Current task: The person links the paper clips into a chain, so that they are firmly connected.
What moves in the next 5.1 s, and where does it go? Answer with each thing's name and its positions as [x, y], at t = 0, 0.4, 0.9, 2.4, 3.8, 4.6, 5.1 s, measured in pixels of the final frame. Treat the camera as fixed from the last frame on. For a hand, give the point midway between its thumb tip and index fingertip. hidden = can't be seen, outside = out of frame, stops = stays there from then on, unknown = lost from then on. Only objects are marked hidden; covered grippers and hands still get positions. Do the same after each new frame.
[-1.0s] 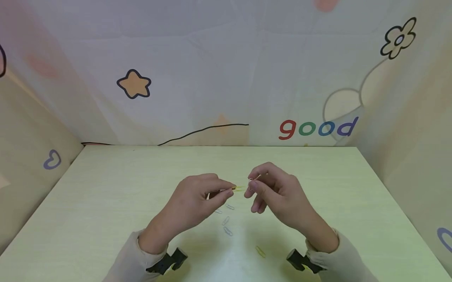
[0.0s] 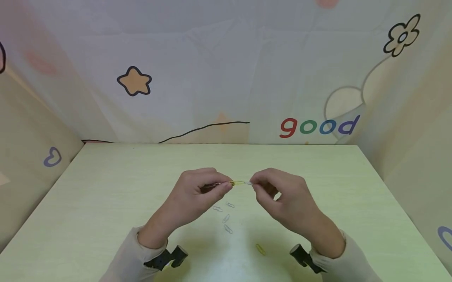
paper clip chain: [233, 183] [235, 209] [221, 212] [195, 188] [224, 179] [230, 185] [227, 207]
white paper clip: [246, 183] [251, 189] [243, 191] [212, 163] [226, 179] [234, 181] hidden
white paper clip: [230, 204] [230, 204] [230, 204] [230, 204] [234, 179] [244, 175] [237, 189]
left hand: [235, 186] [249, 190] [238, 194] [212, 170] [226, 180] [229, 184] [236, 194]
right hand: [254, 183] [256, 186] [249, 187] [234, 200] [240, 182] [251, 176] [244, 186]

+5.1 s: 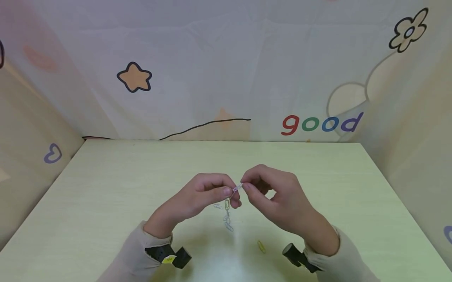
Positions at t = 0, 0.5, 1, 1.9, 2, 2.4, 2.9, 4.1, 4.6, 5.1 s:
paper clip chain: [227, 205] [204, 211] [187, 205] [186, 204] [182, 205] [186, 204] [185, 205] [194, 212] [195, 209] [215, 209]
white paper clip: [238, 187] [231, 183] [219, 171] [218, 173] [217, 173] [218, 174] [219, 175] [228, 184] [227, 182] [233, 194]
white paper clip: [227, 217] [227, 217] [227, 217] [227, 217] [227, 217] [227, 221] [231, 209] [235, 183] [235, 183] [240, 188]
left hand: [237, 192] [226, 185] [216, 176] [216, 175] [216, 175] [216, 175] [217, 176] [224, 185] [223, 182] [237, 192]
right hand: [245, 184] [242, 182] [229, 200] [233, 212] [233, 213] [234, 215] [239, 207] [242, 181] [242, 183] [247, 184]

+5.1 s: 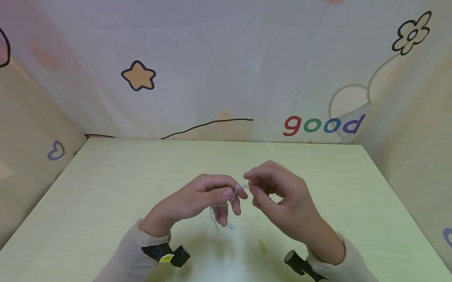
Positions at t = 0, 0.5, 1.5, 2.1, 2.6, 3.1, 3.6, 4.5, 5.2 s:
paper clip chain: [218, 208] [205, 214] [179, 200] [183, 203] [185, 204] [188, 205] [189, 205] [198, 211] [222, 201]
white paper clip: [244, 186] [237, 190] [215, 169] [217, 170] [220, 172] [223, 174] [222, 177] [233, 186] hidden
white paper clip: [231, 226] [231, 226] [231, 226] hidden hidden hidden [235, 225] [240, 184] [246, 181]
left hand: [240, 191] [229, 190] [211, 172] [213, 173] [216, 175] [219, 177] [219, 178] [230, 186] [240, 183]
right hand: [250, 183] [246, 185] [229, 218] [234, 218] [235, 219] [236, 219] [239, 217] [249, 182] [255, 179]

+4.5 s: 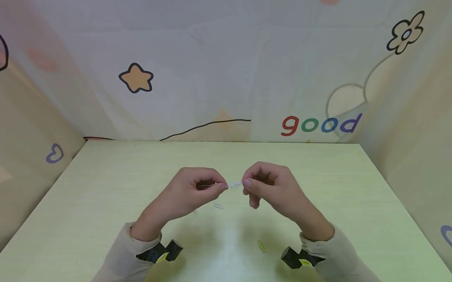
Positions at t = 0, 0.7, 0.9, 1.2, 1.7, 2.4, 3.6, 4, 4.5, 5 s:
paper clip chain: [196, 211] [220, 201] [225, 203] [225, 205] [217, 210] [189, 196] [181, 194] [184, 196] [187, 198] [190, 200]
white paper clip: [237, 184] [243, 181] [241, 182] [238, 184] [235, 186] [204, 155] [202, 156] [209, 163] [213, 167] [215, 167]
white paper clip: [219, 207] [219, 207] [219, 207] [219, 207] [219, 207] [219, 207] [216, 188] [219, 173] [220, 169] [224, 166]
left hand: [227, 186] [237, 183] [236, 182] [236, 183] [231, 188] [205, 162] [200, 162] [206, 165] [210, 168] [211, 169]
right hand: [246, 181] [252, 179] [250, 180] [248, 182] [245, 182] [225, 198] [220, 185] [226, 172] [227, 170] [233, 168]

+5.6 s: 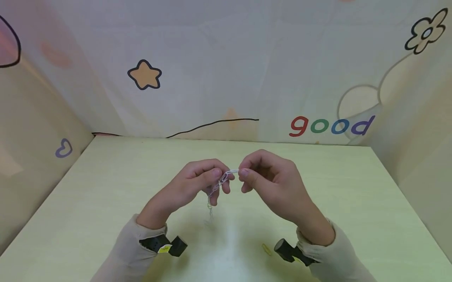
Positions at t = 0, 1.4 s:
paper clip chain: [212, 193] [177, 190]
white paper clip: [233, 172] [201, 155]
left hand: [228, 174] [201, 159]
right hand: [244, 171] [269, 237]

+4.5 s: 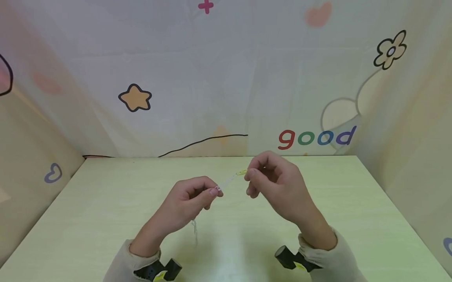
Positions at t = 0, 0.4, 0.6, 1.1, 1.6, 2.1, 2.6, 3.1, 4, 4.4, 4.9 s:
paper clip chain: [195, 225] [228, 184] [239, 176] [262, 171] [278, 169] [272, 170] [257, 182] [240, 195] [225, 214] [228, 207] [229, 211]
white paper clip: [231, 179] [253, 164] [266, 156] [310, 140] [336, 137] [328, 142] hidden hidden hidden hidden hidden
yellow paper clip: [242, 172] [267, 153] [279, 147] [323, 136] [349, 131] [338, 135] [314, 142] [268, 154] hidden hidden hidden
left hand: [221, 191] [224, 193] [224, 194] [223, 194] [224, 195] [220, 190] [210, 180] [211, 174] [217, 180] [219, 179] [226, 179]
right hand: [251, 171] [272, 152] [286, 146] [325, 136] [347, 130] [334, 129] [314, 138] [268, 154] [225, 188] [229, 183] [232, 188]

